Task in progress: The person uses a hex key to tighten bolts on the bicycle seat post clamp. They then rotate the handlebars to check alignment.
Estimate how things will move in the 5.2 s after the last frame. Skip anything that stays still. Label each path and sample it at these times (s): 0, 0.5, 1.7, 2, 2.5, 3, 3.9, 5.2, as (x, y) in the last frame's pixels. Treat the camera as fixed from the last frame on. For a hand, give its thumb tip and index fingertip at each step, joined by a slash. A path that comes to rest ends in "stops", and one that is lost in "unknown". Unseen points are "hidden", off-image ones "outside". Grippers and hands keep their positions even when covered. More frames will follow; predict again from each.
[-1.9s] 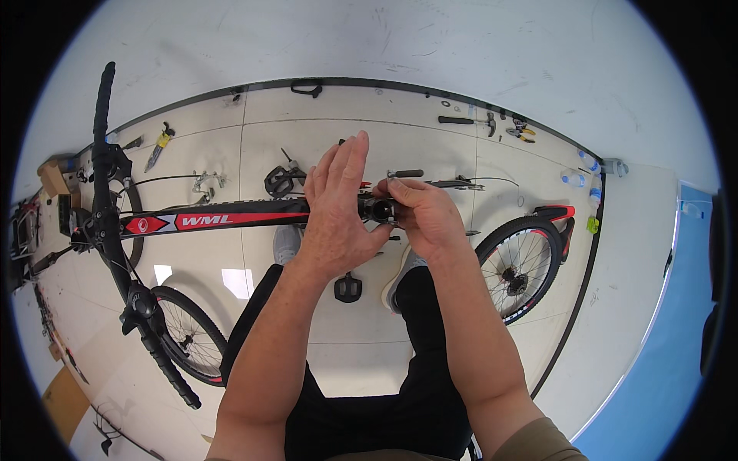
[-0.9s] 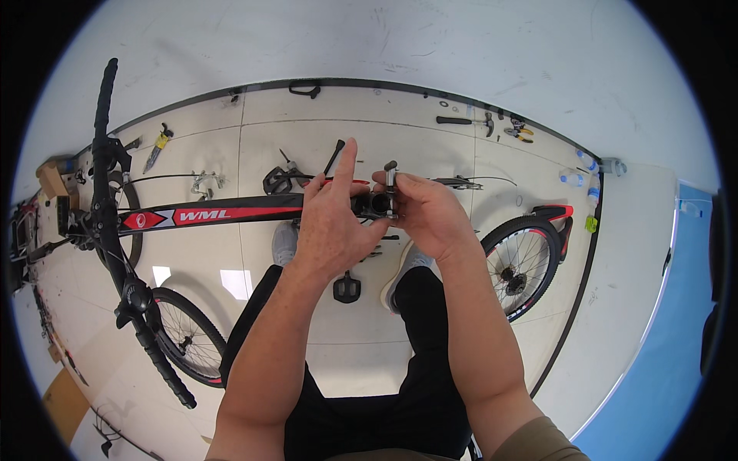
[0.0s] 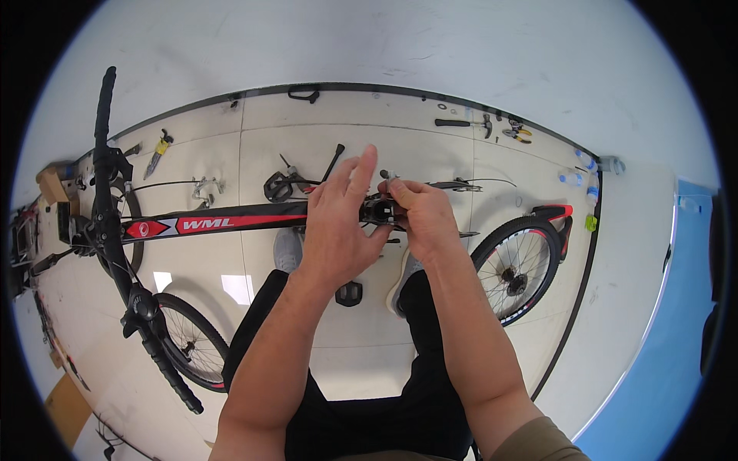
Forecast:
L-shaped silver key with black lever handle: (384, 177) (387, 182) (388, 193) (389, 191) (392, 189) (395, 186) hidden (396, 182)
left hand: (384, 225)/(369, 147) (377, 229)/(370, 165) (376, 241)/(365, 155) (375, 237)/(364, 155) (378, 234)/(360, 149) (382, 231)/(372, 205) stops
right hand: (393, 180)/(381, 185) (399, 173)/(385, 179) (380, 169)/(365, 170) (360, 170)/(354, 181) (364, 168)/(367, 182) (420, 158)/(413, 177) (375, 174)/(389, 167) (416, 158)/(417, 174)

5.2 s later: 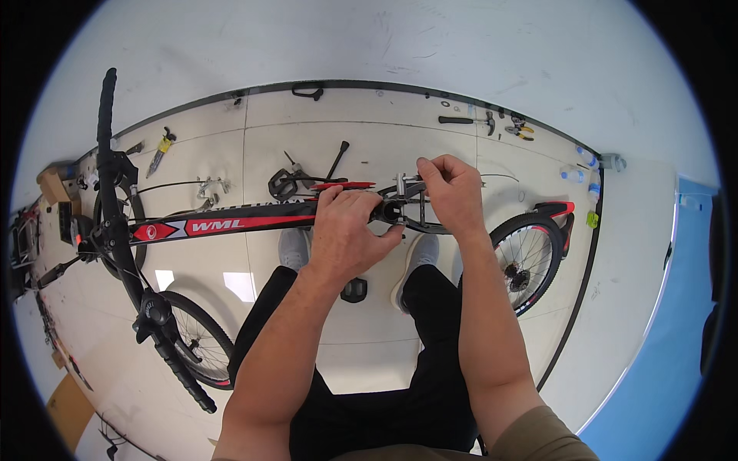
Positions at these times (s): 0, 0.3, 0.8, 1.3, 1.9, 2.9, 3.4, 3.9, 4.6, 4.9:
right hand: (424, 159)/(424, 174) (416, 167)/(417, 175) (413, 174)/(403, 169) (370, 178)/(397, 161) (380, 176)/(364, 176) (423, 181)/(420, 172) (365, 187)/(390, 159) (395, 153)/(378, 170) (407, 191)/(380, 169) (403, 192)/(377, 181)

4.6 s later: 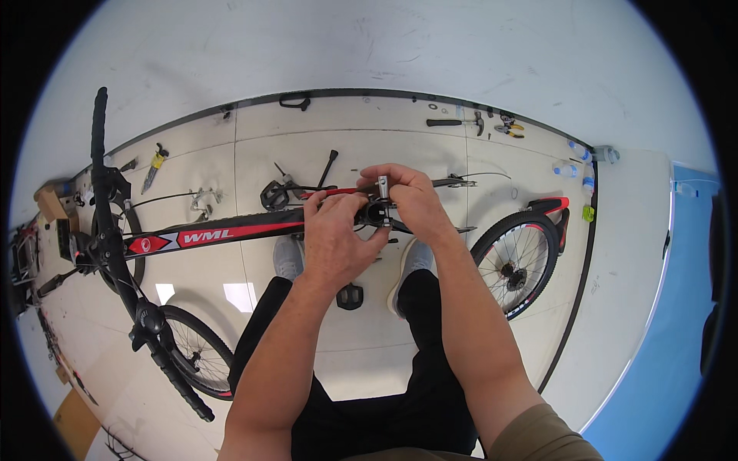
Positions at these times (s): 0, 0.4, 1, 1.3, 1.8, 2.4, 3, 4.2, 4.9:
right hand: (391, 194)/(363, 175) (387, 196)/(360, 187) (379, 190)/(373, 193) (380, 198)/(366, 194) (403, 184)/(399, 177) (413, 176)/(404, 168) (364, 184)/(354, 173) (381, 192)/(371, 192) (415, 185)/(410, 177)

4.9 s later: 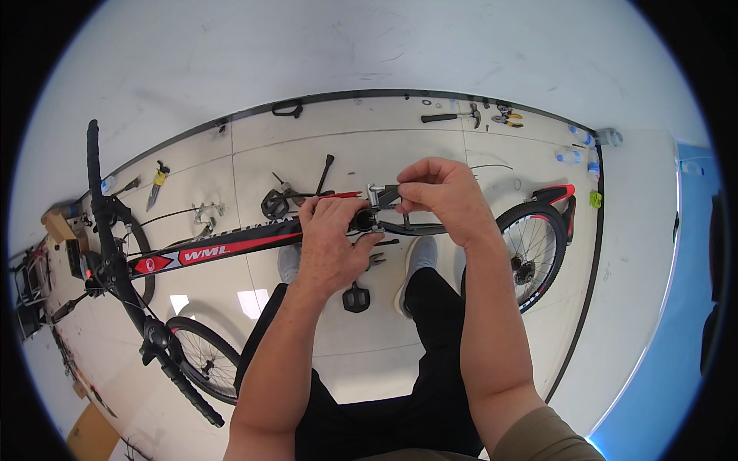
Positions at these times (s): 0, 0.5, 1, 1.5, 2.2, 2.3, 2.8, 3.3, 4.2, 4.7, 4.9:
L-shaped silver key with black lever handle: (379, 192) (375, 189) (358, 183) (371, 198) (380, 184) (379, 184) hidden hidden (371, 196) stops
left hand: (373, 237)/(365, 204) (374, 239)/(367, 208) (375, 233)/(346, 181) (371, 241)/(356, 165) (376, 231)/(356, 199) (377, 231)/(359, 202) (370, 230)/(358, 203) (359, 224)/(338, 199) (374, 236)/(354, 176) (374, 240)/(353, 165) (374, 240)/(351, 165)
right hand: (405, 188)/(400, 180) (356, 196)/(356, 193) (356, 190)/(357, 181) (368, 177)/(360, 170) (410, 173)/(403, 165) (413, 170)/(407, 160) (382, 215)/(360, 199) (358, 229)/(338, 197) (386, 204)/(376, 183) (380, 187)/(370, 183) (378, 185)/(364, 184)

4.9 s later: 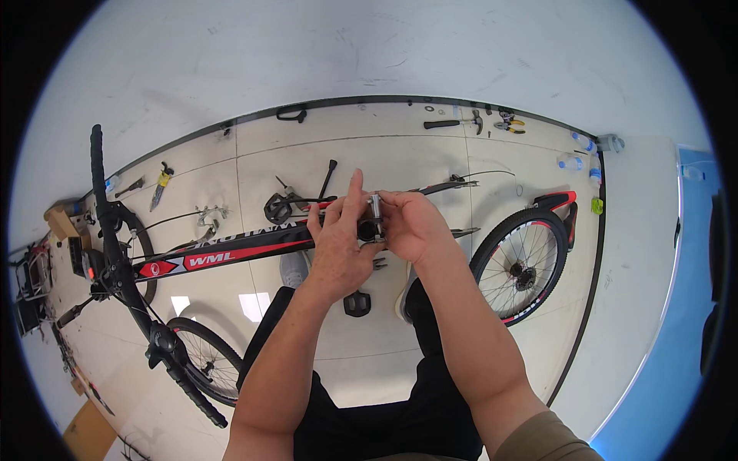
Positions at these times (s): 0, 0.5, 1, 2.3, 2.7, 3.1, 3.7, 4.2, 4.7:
L-shaped silver key with black lever handle: (375, 205) (375, 204) (378, 198) (378, 198) (377, 202) (376, 205) (375, 206) (361, 216) (362, 196)
left hand: (377, 247)/(355, 173) (375, 243)/(359, 199) (378, 240)/(358, 204) (377, 241)/(359, 209) (371, 244)/(361, 217) (376, 240)/(363, 210) (376, 244)/(338, 191) (369, 241)/(335, 189) (374, 241)/(337, 184)
right hand: (381, 193)/(367, 192) (395, 188)/(394, 185) (398, 185)/(401, 180) (398, 178)/(395, 177) (350, 211)/(349, 202) (390, 182)/(386, 176) (354, 229)/(363, 193) (355, 237)/(356, 203) (354, 204)/(361, 195)

